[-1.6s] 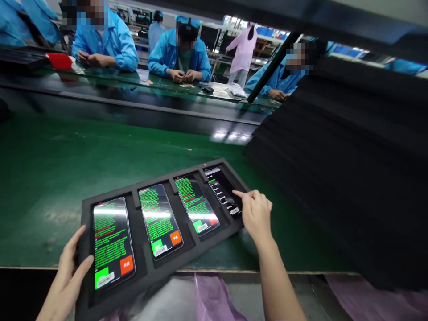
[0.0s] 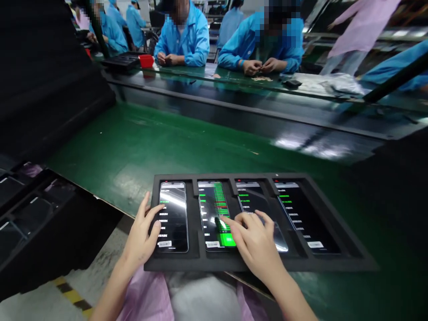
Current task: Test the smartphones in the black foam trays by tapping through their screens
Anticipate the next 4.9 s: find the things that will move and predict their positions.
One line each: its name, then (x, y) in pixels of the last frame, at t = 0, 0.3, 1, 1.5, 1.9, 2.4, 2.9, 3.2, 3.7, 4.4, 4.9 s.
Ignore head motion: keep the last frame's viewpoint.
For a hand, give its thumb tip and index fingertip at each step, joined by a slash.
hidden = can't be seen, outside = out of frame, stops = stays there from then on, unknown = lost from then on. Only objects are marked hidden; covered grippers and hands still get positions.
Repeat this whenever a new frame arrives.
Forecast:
left hand: (158, 218)/(164, 206) (159, 218)/(164, 204) (156, 216)/(155, 199) (159, 221)/(153, 199) (163, 225)/(155, 199) (161, 223)/(154, 199) (159, 220)/(154, 199) (159, 219)/(153, 196) (158, 220)/(154, 194) (165, 224)/(155, 194) (164, 219)/(153, 193)
right hand: (233, 227)/(220, 218) (223, 216)/(214, 208) (280, 217)/(268, 205) (325, 229)/(308, 217) (348, 256)/(316, 247) (293, 252)/(267, 239) (229, 249)/(213, 242) (241, 239)/(226, 231) (242, 232)/(228, 220) (236, 235)/(223, 225) (287, 241)/(266, 228)

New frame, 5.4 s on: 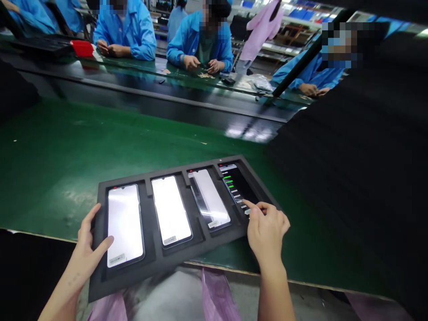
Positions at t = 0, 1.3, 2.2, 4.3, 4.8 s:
left hand: (110, 228)/(97, 205) (116, 238)/(163, 209) (125, 225)/(163, 198) unknown
right hand: (253, 211)/(242, 203) (219, 204)/(237, 188) (222, 202)/(237, 185) unknown

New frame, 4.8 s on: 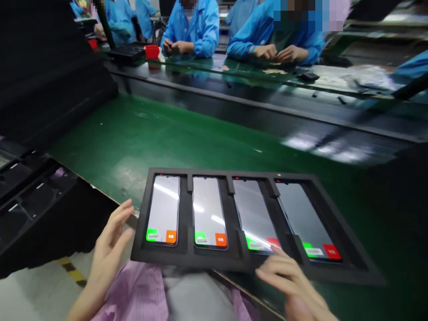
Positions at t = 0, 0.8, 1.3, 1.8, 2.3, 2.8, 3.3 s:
left hand: (132, 225)/(130, 210) (149, 225)/(142, 202) (150, 221)/(138, 199) (144, 215)/(148, 204) (149, 212)/(158, 216) (147, 202)/(151, 192) (153, 209)/(152, 184)
right hand: (270, 286)/(246, 275) (220, 247)/(208, 241) (304, 262)/(284, 249) (341, 270)/(318, 257) (228, 236)/(215, 236) (227, 225)/(216, 215) (220, 224)/(211, 215)

